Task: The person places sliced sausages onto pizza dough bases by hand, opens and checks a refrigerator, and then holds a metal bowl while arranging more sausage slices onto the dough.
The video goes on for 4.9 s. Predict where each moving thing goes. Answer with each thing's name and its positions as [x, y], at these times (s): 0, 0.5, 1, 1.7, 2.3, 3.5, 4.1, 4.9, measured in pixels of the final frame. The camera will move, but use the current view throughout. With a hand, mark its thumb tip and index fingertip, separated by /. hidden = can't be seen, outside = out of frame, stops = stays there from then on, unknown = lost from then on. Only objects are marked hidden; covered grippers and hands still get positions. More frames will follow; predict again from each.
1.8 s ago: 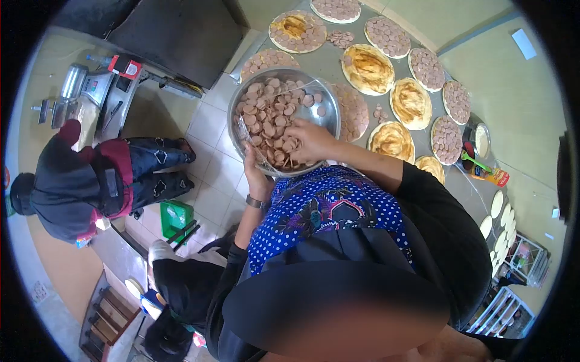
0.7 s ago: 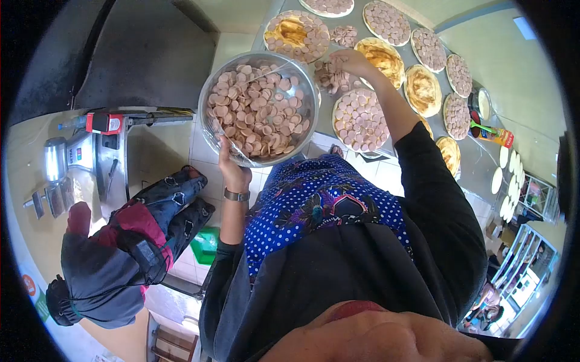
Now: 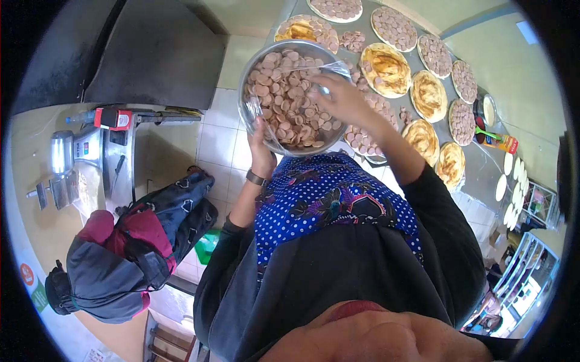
metal bowl of sausage slices: [294, 98] [309, 99] [317, 105] [303, 102] [281, 90] [292, 90] [488, 180] [484, 176]
handful of sausage slices: hidden hidden hidden [292, 112] [350, 51] hidden hidden hidden
left hand: [256, 118]/[266, 109] [265, 116]/[276, 108] [268, 115]/[282, 108] [256, 113]/[270, 105] [237, 110]/[249, 99] [235, 116]/[247, 98] [467, 159]/[463, 124] [298, 106]/[296, 101]
right hand: [312, 99]/[310, 91] [290, 112]/[297, 67] [286, 122]/[286, 80] [296, 133]/[284, 110] [344, 59]/[338, 52] [372, 72]/[361, 69] [475, 209]/[473, 204] [478, 186]/[478, 185]

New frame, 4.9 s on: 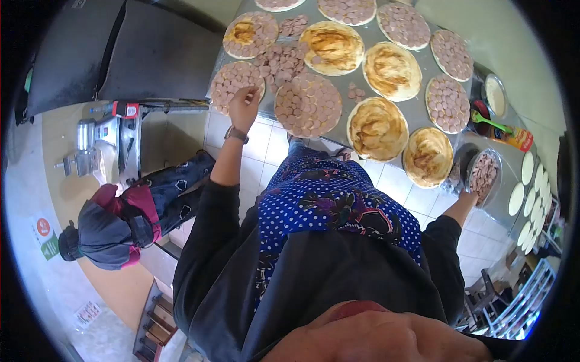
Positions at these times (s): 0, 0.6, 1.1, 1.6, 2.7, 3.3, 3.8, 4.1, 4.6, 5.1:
left hand: [258, 92]/[257, 88] [264, 74]/[265, 69] [235, 57]/[240, 54] [214, 42]/[216, 38] [210, 47]/[210, 45] [213, 39]/[213, 38] [220, 37]/[219, 36] [224, 36]/[222, 34] [213, 51]/[214, 48] [215, 53]/[216, 46]
right hand: [476, 186]/[476, 186] [298, 61]/[293, 56] [270, 55]/[262, 51] [245, 19]/[245, 17] [235, 23]/[236, 21] [220, 32]/[221, 31] [228, 26]/[230, 25] [249, 34]/[251, 33] [264, 47]/[267, 45] [235, 34]/[237, 34]

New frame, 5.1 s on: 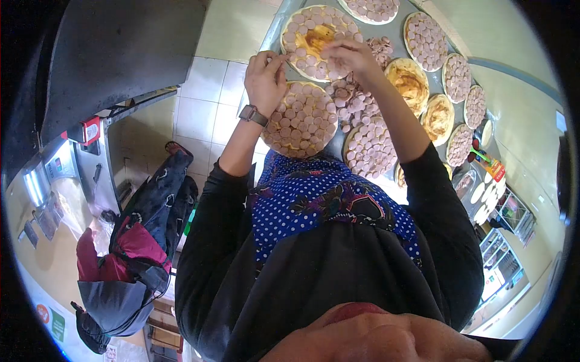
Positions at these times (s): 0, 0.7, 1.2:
left hand: [281, 68]/[288, 58] [289, 74]/[296, 61] [347, 96]/[343, 92]
right hand: [329, 52]/[325, 49] [337, 56]/[337, 52] [352, 95]/[350, 87]

